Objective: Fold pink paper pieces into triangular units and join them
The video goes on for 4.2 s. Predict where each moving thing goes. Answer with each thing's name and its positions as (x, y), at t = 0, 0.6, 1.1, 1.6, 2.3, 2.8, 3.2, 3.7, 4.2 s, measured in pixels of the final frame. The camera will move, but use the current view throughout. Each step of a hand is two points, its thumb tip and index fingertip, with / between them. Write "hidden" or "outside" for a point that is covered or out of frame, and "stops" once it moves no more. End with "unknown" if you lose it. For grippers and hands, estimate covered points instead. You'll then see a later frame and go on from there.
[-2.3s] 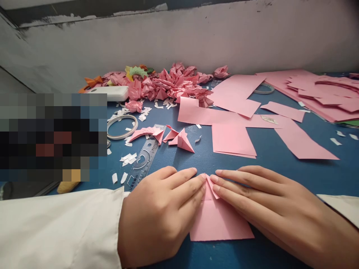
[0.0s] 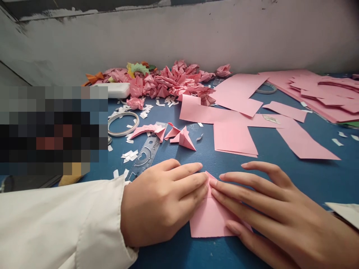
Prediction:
left hand: (203, 194)/(211, 189) (201, 198)/(211, 186) (196, 206)/(197, 209) (215, 207)/(204, 191) (195, 186)/(201, 191) (195, 189)/(206, 189) (191, 190)/(205, 190) (200, 202)/(199, 212) (203, 207)/(198, 220)
right hand: (231, 210)/(205, 194) (234, 212)/(210, 202) (232, 213)/(208, 201) (232, 203)/(210, 192) (235, 199)/(207, 187) (230, 196)/(206, 184) (233, 196)/(206, 185) (234, 197)/(206, 184) (226, 213)/(204, 191)

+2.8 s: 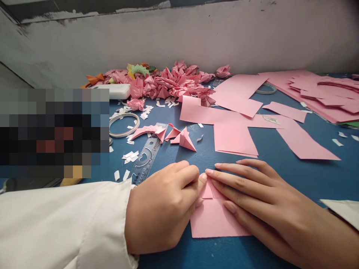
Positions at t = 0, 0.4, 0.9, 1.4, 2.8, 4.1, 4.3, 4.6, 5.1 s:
left hand: (196, 190)/(207, 189) (192, 191)/(206, 191) (201, 202)/(200, 213) (204, 207)/(199, 221) (211, 217)/(203, 217) (210, 218)/(204, 221) (209, 218)/(207, 215) (206, 213)/(203, 218) (206, 195)/(213, 177)
right hand: (231, 197)/(206, 185) (234, 196)/(207, 186) (234, 198)/(207, 184) (227, 214)/(205, 192) (234, 202)/(208, 189) (237, 204)/(227, 206) (241, 213)/(238, 216) (233, 207)/(210, 193) (246, 206)/(215, 200)

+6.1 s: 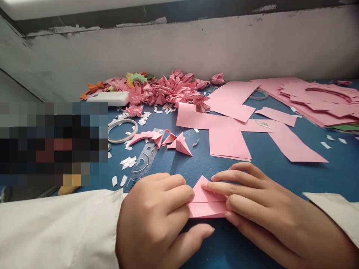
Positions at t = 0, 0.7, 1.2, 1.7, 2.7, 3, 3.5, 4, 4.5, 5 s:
pink origami paper with a pointed tip: (206, 203) (204, 207) (203, 203) (205, 198) (203, 199) (207, 197) (206, 196) stops
left hand: (207, 217)/(186, 229) (199, 213)/(189, 228) (194, 199)/(185, 226) (198, 200)/(196, 217) (194, 201)/(190, 227) (198, 202)/(204, 215) (200, 204)/(209, 212) (200, 209)/(204, 207) (199, 209)/(202, 211) (213, 239)/(207, 207)
right hand: (230, 209)/(228, 219) (229, 215)/(218, 210) (227, 210)/(207, 202) (232, 207)/(211, 204) (227, 205)/(218, 215) (232, 209)/(218, 216) (228, 205)/(220, 214) (230, 204)/(217, 206) stops

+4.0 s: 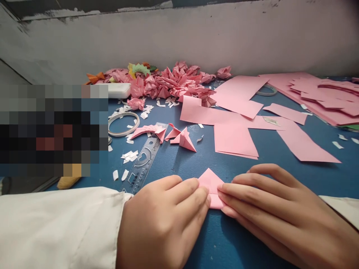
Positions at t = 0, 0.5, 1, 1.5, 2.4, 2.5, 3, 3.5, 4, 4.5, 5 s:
left hand: (208, 208)/(209, 204) (205, 207)/(207, 208) (221, 238)/(212, 204) (209, 221)/(211, 203) (198, 224)/(203, 211) (201, 216)/(205, 212) (203, 205)/(199, 216) (200, 197)/(196, 206) (193, 185)/(185, 204) (191, 185)/(178, 199) (204, 210)/(203, 203)
right hand: (239, 203)/(223, 204) (241, 209)/(221, 206) (246, 209)/(222, 205) (237, 224)/(217, 214) (238, 229)/(236, 230) (239, 222)/(239, 228) (235, 204)/(220, 205) (233, 193)/(234, 207) (232, 188)/(251, 214) (230, 189)/(251, 215) (247, 215)/(220, 207)

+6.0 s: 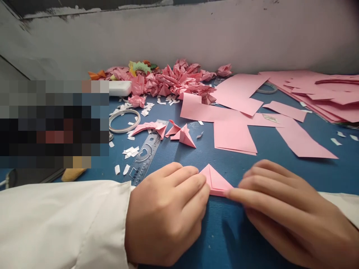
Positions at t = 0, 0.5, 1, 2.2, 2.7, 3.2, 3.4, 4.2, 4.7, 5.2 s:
pink origami paper with a pointed tip: (214, 184) (213, 186) (215, 184) (211, 183) (225, 208) (228, 235) (225, 237) (222, 243) (224, 234) (216, 192)
left hand: (206, 203)/(211, 192) (218, 226)/(212, 205) (211, 200)/(207, 194) (203, 193)/(197, 201) (212, 209)/(203, 237) (279, 235)/(208, 234) (259, 236)/(202, 235) (230, 222)/(206, 245) (233, 224)/(211, 229) (198, 194)/(180, 212)
right hand: (243, 201)/(226, 205) (233, 186)/(228, 195) (239, 186)/(224, 193) (241, 207)/(223, 204) (226, 200)/(234, 219) (263, 237)/(224, 204) (253, 231)/(223, 215) (238, 214)/(253, 256) (229, 213)/(234, 237) (226, 185)/(240, 203)

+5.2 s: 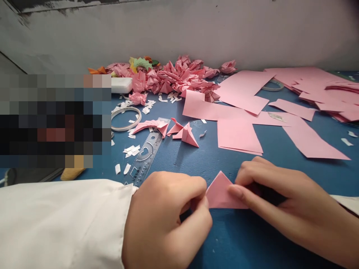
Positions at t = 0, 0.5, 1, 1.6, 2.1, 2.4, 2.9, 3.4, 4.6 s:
pink origami paper with a pointed tip: (222, 194) (217, 182) (216, 182) (216, 182) (215, 180) (216, 178) stops
left hand: (202, 196)/(183, 215) (195, 177)/(196, 177) (205, 183)/(197, 186) (204, 198)/(200, 195) (201, 191)/(198, 196) (201, 178)/(198, 188) (198, 171)/(194, 183) (200, 188)/(207, 186) (201, 188)/(199, 180)
right hand: (231, 187)/(247, 206) (235, 180)/(239, 189) (238, 185)/(236, 192) (240, 199)/(244, 215) (259, 205)/(227, 196) (237, 182)/(232, 189) (235, 178)/(240, 191) (248, 197)/(223, 192) (238, 210)/(227, 198)

